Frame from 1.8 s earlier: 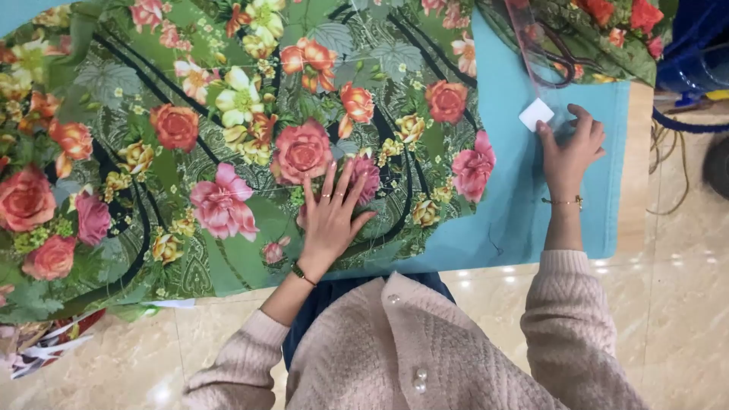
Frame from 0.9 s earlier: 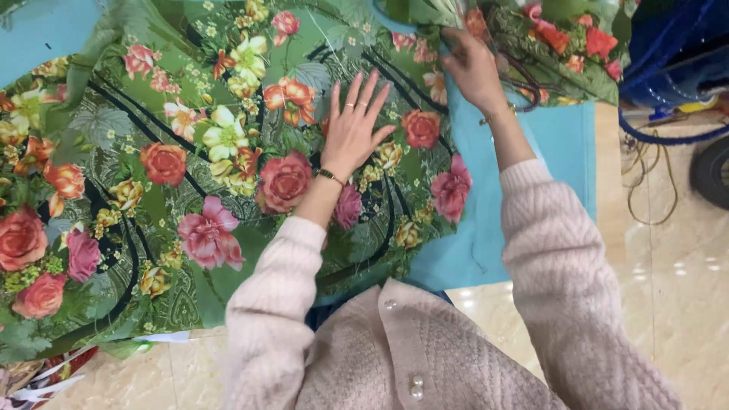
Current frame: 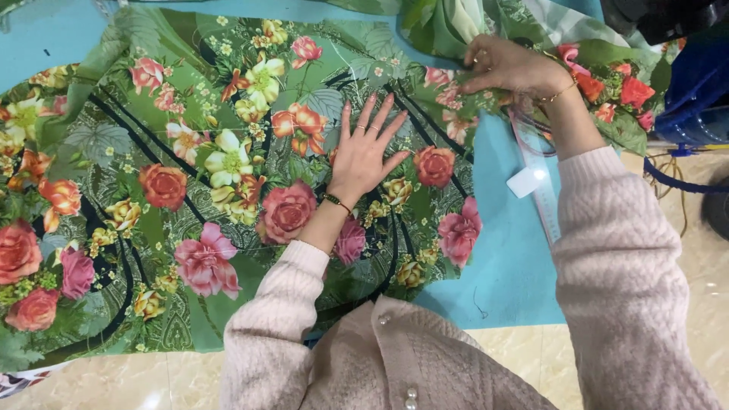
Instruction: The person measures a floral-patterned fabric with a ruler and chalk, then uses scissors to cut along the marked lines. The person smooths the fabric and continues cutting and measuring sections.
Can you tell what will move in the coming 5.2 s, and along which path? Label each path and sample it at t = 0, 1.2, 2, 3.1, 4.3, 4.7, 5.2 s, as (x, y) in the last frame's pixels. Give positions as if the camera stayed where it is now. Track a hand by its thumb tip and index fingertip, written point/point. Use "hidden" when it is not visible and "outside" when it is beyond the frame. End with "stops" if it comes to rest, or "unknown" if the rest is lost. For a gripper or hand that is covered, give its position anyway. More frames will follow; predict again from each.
clear plastic ruler: (535, 165) (535, 165) (529, 147) (574, 153) stops
long crumpled length of floral fabric: (547, 63) (532, 32) (556, 33) (658, 128) (658, 128) (658, 128) (630, 90)
left hand: (412, 153)/(406, 110) (360, 9)/(364, 7) (426, 48)/(447, 33) (448, 275)/(447, 243) (424, 267)/(420, 245) (436, 212)/(434, 183) (439, 198)/(439, 156)
right hand: (460, 88)/(464, 67) (501, 9)/(507, 9) (513, 86)/(535, 81) (486, 221)/(496, 207) (516, 257)/(523, 251) (512, 191)/(519, 177) (528, 73)/(531, 59)

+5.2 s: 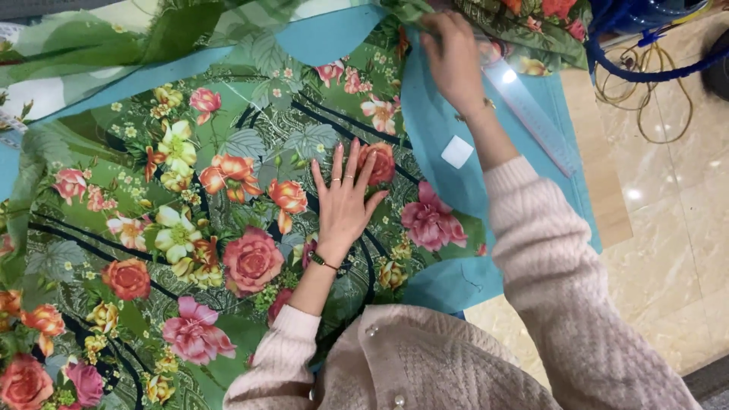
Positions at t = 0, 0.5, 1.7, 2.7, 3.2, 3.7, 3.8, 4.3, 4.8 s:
large black tailor's scissors: (484, 48) (484, 48) (484, 48) (617, 128) (497, 254) (450, 235) (451, 236) (440, 233) (428, 224)
clear plastic ruler: (515, 91) (494, 76) (494, 102) stops
long crumpled length of floral fabric: (513, 25) outside (494, 6) (499, 58) stops
left hand: (389, 192)/(373, 152) (410, 90)/(394, 61) (409, 90)/(391, 68) (436, 204)/(421, 185) (420, 198)/(414, 194) (411, 196)/(407, 193) (425, 198)/(410, 184) (404, 188)/(403, 187) (402, 186)/(401, 185)
right hand: (427, 37)/(423, 22) (501, 41)/(506, 28) (503, 43)/(504, 24) (634, 182)/(656, 177) (495, 266)/(484, 283) (465, 245)/(435, 264) (464, 246)/(435, 255) (454, 248)/(430, 236) (429, 235)/(425, 212)

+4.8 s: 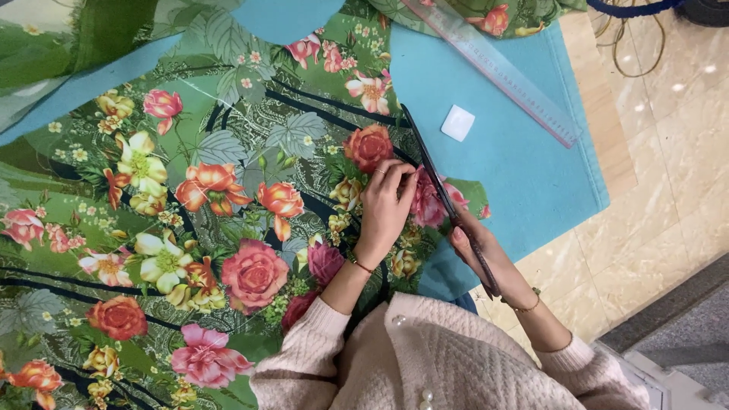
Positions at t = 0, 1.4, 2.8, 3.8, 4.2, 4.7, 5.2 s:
cut green floral fabric panel: (185, 296) (183, 293) (206, 312) (194, 297) (191, 292) stops
large black tailor's scissors: (453, 214) (432, 198) (545, 126) (533, 140) stops
long crumpled length of floral fabric: (496, 14) (496, 14) (496, 14) (496, 14) (496, 14) outside outside
left hand: (414, 172)/(412, 172) (411, 172)/(409, 172) (443, 248)/(439, 238) (380, 263)/(358, 233) (364, 244)/(337, 216) (301, 187)/(263, 155) (312, 164)/(274, 128)
right hand: (452, 224)/(440, 196) (440, 206)/(415, 202) (532, 161)/(556, 122) (498, 217)/(506, 206) (487, 176)/(491, 161) outside outside

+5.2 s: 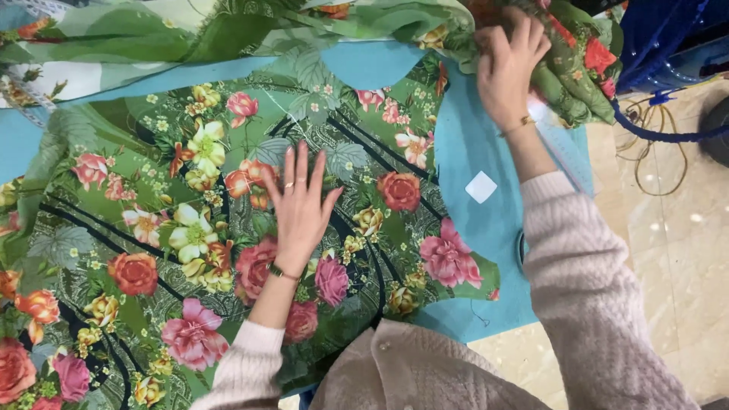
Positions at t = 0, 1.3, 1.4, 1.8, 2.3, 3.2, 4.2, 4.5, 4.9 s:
long crumpled length of floral fabric: (541, 51) (523, 47) (523, 47) (523, 47) (523, 47) (523, 47) (527, 43) stops
left hand: (344, 187)/(322, 148) (354, 149)/(332, 108) (351, 147)/(322, 108) (274, 136)/(234, 112) (294, 137)/(266, 105) (315, 154)/(306, 134) (299, 154)/(277, 126) stops
right hand: (491, 50)/(485, 37) (429, 84)/(429, 74) (394, 106)/(400, 82) (391, 108)/(397, 83) (281, 109)/(275, 82) (347, 137)/(346, 111) (437, 18)/(438, 3) (429, 26)/(439, 25) (429, 65)/(441, 55)

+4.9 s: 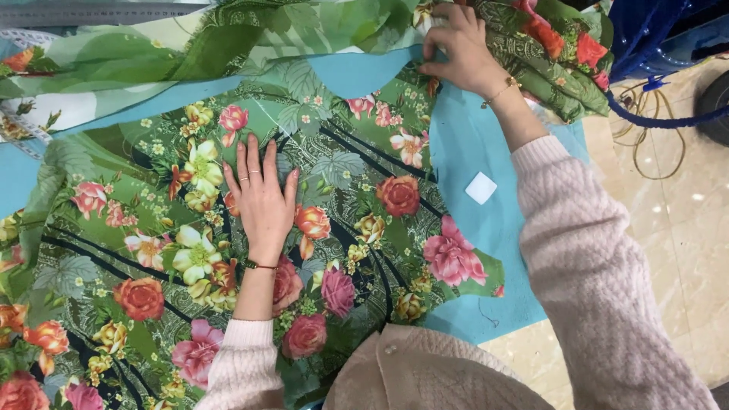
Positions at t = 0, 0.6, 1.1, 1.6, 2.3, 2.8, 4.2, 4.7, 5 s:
cut green floral fabric panel: (205, 289) (205, 289) (205, 289) (205, 289) (205, 289) (205, 289) (209, 294) (211, 301) (211, 307)
long crumpled length of floral fabric: (518, 43) (560, 211) stops
left hand: (296, 169)/(272, 142) (360, 217)/(350, 192) (472, 306)/(487, 284) (489, 307)/(492, 280) (470, 313)/(466, 287) (491, 313)/(497, 275) (342, 406)/(341, 399) (335, 406)/(332, 404) (332, 402)/(331, 401)
right hand: (419, 70)/(431, 60) (540, 194)/(548, 183) (539, 305)/(549, 297) (523, 296)/(528, 288) (500, 259)/(511, 261) (530, 288)/(535, 281) (412, 374)/(411, 361) (413, 367)/(413, 364) (416, 377)/(418, 374)

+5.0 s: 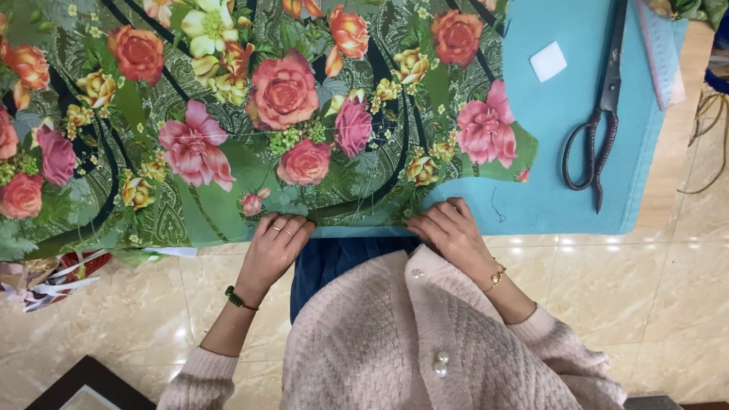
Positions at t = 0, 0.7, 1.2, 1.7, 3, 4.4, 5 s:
cut green floral fabric panel: (211, 75) (207, 77) (207, 77) (197, 78) (198, 68) stops
left hand: (313, 229)/(311, 228) (337, 240)/(339, 218) (333, 213)/(313, 180) (251, 166)/(228, 139) (316, 157)/(317, 106) (140, 99)/(102, 52) (334, 107)/(313, 48)
right hand: (408, 223)/(410, 223) (407, 229)/(406, 210) (403, 217)/(401, 194) (365, 149)/(364, 120) (344, 98)/(369, 55) (342, 86)/(373, 44) (343, 33)/outside

